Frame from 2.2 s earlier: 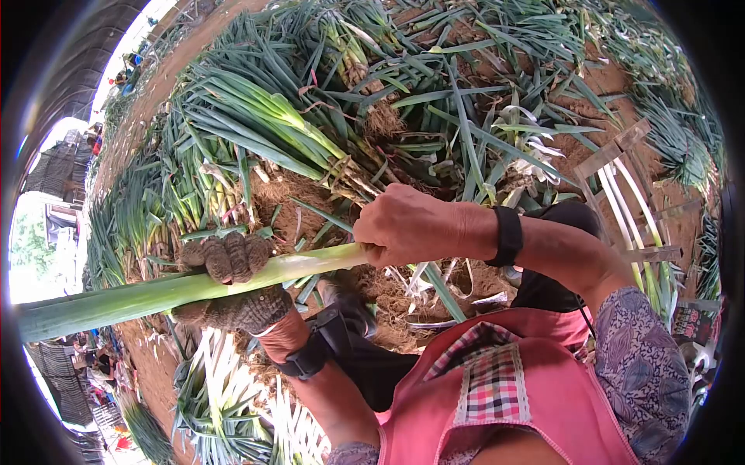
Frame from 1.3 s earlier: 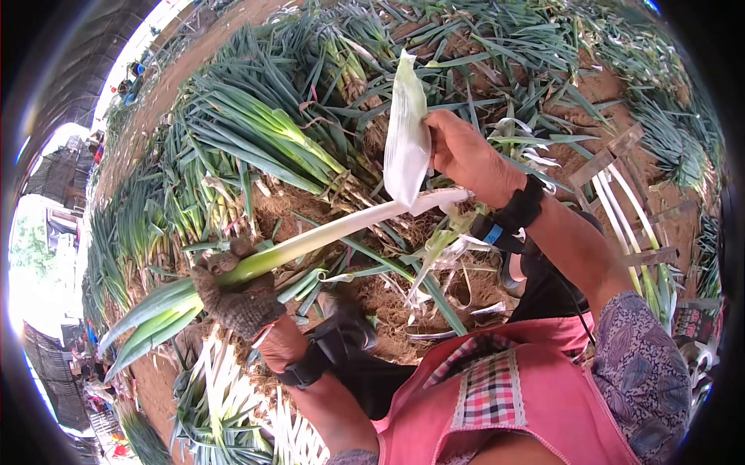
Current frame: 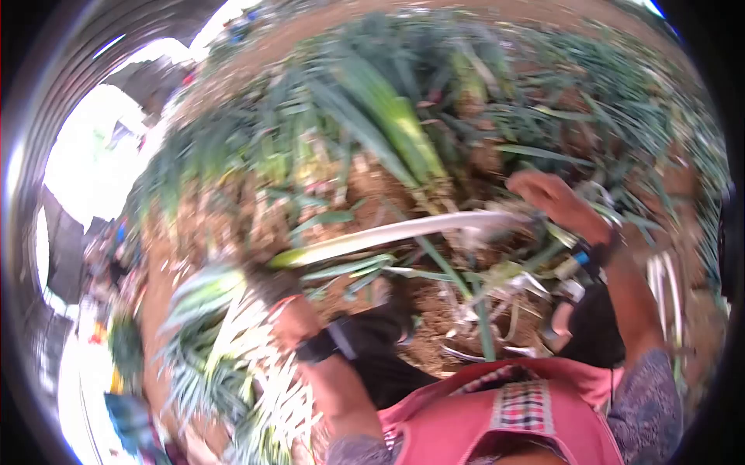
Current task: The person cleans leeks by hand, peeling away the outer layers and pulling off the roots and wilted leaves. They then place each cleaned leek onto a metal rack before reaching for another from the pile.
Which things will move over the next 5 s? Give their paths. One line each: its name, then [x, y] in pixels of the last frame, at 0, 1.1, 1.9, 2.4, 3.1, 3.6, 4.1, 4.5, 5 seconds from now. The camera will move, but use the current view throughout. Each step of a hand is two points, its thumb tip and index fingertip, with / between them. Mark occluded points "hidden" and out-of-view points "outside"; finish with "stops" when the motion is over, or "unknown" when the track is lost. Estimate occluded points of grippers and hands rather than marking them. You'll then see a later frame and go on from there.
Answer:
leek with long white stalk: [343, 245] [357, 276] [340, 237] [333, 249] [328, 230] [347, 255] [327, 234] [339, 233] [327, 258]
pale outer leek sheath: [495, 223] [521, 295] hidden hidden hidden hidden hidden hidden hidden
left hand: [242, 255]/[254, 258] [257, 265]/[269, 266] [226, 260]/[248, 257] [288, 305]/[278, 302] [231, 265]/[252, 262] [245, 254]/[257, 251] [231, 258]/[249, 261] [231, 250]/[247, 247] [241, 245]/[256, 244]
right hand: [525, 194]/[516, 189] [554, 298]/[567, 302] [499, 254]/[501, 224] [499, 268]/[496, 269] [542, 268]/[534, 247] [489, 275]/[483, 275] [690, 329]/[673, 326] [496, 303]/[494, 272] [503, 250]/[497, 232]

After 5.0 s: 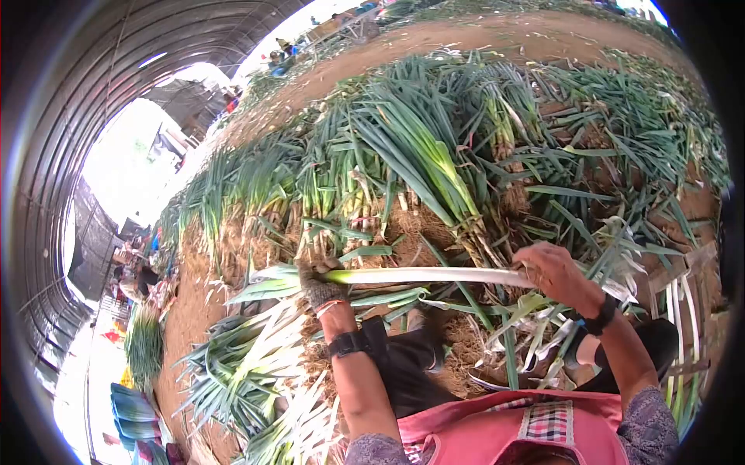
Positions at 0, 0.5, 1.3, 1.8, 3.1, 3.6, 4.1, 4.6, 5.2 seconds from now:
leek with long white stalk: [378, 276] [399, 286] [395, 229] [415, 229] hidden hidden [695, 341] stops
left hand: [297, 261]/[311, 262] [330, 248]/[335, 249] [313, 243]/[324, 246] [323, 239]/[346, 230] [401, 224]/[406, 228] [448, 231]/[452, 233] [452, 253]/[442, 251] [504, 307]/[499, 309] [467, 255]/[463, 254]
right hand: [525, 271]/[520, 255] [539, 342]/[535, 335] [547, 332]/[542, 323] [515, 325]/[508, 303] unknown

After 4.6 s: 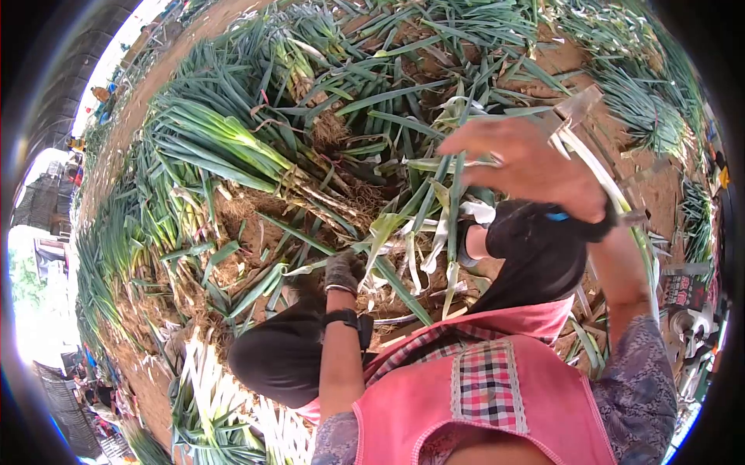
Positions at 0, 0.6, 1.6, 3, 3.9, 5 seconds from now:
leek with fanned green leaves: hidden hidden [232, 176] [216, 203] [233, 186] [237, 194]
left hand: [351, 248]/[349, 252] [304, 209]/[301, 210] [257, 173]/[244, 171] [203, 205]/[199, 188] [261, 198]/[255, 182] [191, 208]/[202, 193]
right hand: [468, 178]/[451, 153] [372, 212]/[362, 200] [284, 195]/[268, 161] [255, 231]/[234, 214] [243, 205]/[256, 169] [261, 188]/[231, 176]

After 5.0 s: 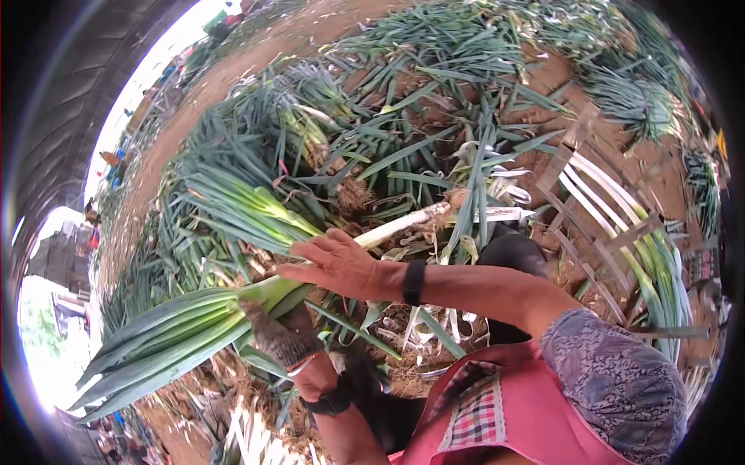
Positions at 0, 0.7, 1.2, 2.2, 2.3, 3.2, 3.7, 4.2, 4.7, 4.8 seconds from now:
leek with fanned green leaves: [291, 281] [290, 287] [279, 300] [244, 322] [243, 319] [273, 298] [279, 297] [289, 296] [263, 307] [258, 306]
long green outer leek leaf: hidden [254, 293] [333, 86] [432, 165] [410, 190] hidden hidden hidden hidden hidden
white outer leek sheath: hidden hidden hidden hidden hidden hidden hidden hidden [359, 190] [388, 167]
left hand: [248, 300]/[253, 282] [259, 306]/[259, 277] [229, 317]/[235, 302] [205, 351]/[203, 341] [207, 344]/[201, 332] [244, 303]/[240, 288] [234, 312]/[239, 303] [287, 302]/[267, 291] [211, 337]/[214, 323] [200, 350]/[204, 334]
right hand: [316, 275]/[287, 267] [307, 293]/[299, 276] [351, 174]/[344, 185] [445, 134]/[445, 125] [392, 147]/[382, 135] [304, 283]/[302, 275] [319, 252]/[311, 234] [322, 293]/[308, 282] [375, 152]/[370, 157] [419, 112]/[413, 116]

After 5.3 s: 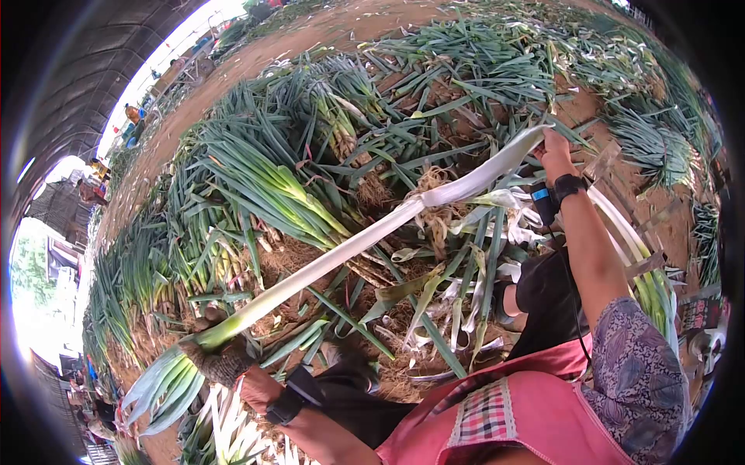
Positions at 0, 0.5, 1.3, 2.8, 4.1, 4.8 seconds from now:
leek with fanned green leaves: [268, 301] [260, 306] [276, 371] [272, 352] [289, 357] [258, 359]
white outer leek sheath: [489, 172] [407, 191] [427, 347] [497, 243] hidden hidden
thin pale leek skin strip: hidden hidden hidden hidden [391, 239] [410, 220]
left hand: [178, 342]/[193, 327] [182, 347]/[190, 327] [210, 357]/[218, 364] [184, 385]/[169, 369] [188, 387]/[179, 373] [178, 399]/[167, 385]
right hand: [545, 125]/[539, 128] [431, 188]/[413, 165] [437, 369]/[407, 345] [398, 301]/[391, 291] [419, 237]/[414, 244] [441, 219]/[449, 201]

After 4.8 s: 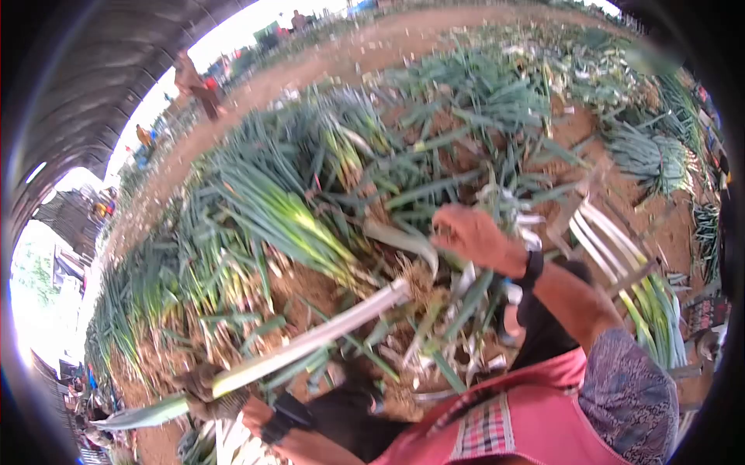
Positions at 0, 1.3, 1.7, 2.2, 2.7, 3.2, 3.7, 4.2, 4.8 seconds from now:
leek with fanned green leaves: [268, 364] [282, 334] [270, 340] [266, 337] [260, 316] [277, 323] [246, 348] [215, 446] hidden
left hand: [188, 396]/[179, 382] [198, 365]/[205, 363] [199, 369]/[202, 369] [196, 358]/[195, 354] [199, 358]/[207, 359] [203, 346]/[219, 346] [194, 367]/[192, 367] outside/[204, 462] [350, 289]/[352, 285]
right hand: [434, 240]/[442, 223] [527, 137]/[515, 148] [454, 195]/[434, 202] [495, 170]/[490, 168] [435, 195]/[432, 186] [399, 226]/[394, 224] [460, 183]/[457, 169] [452, 230]/[447, 222] [462, 273]/[456, 259]

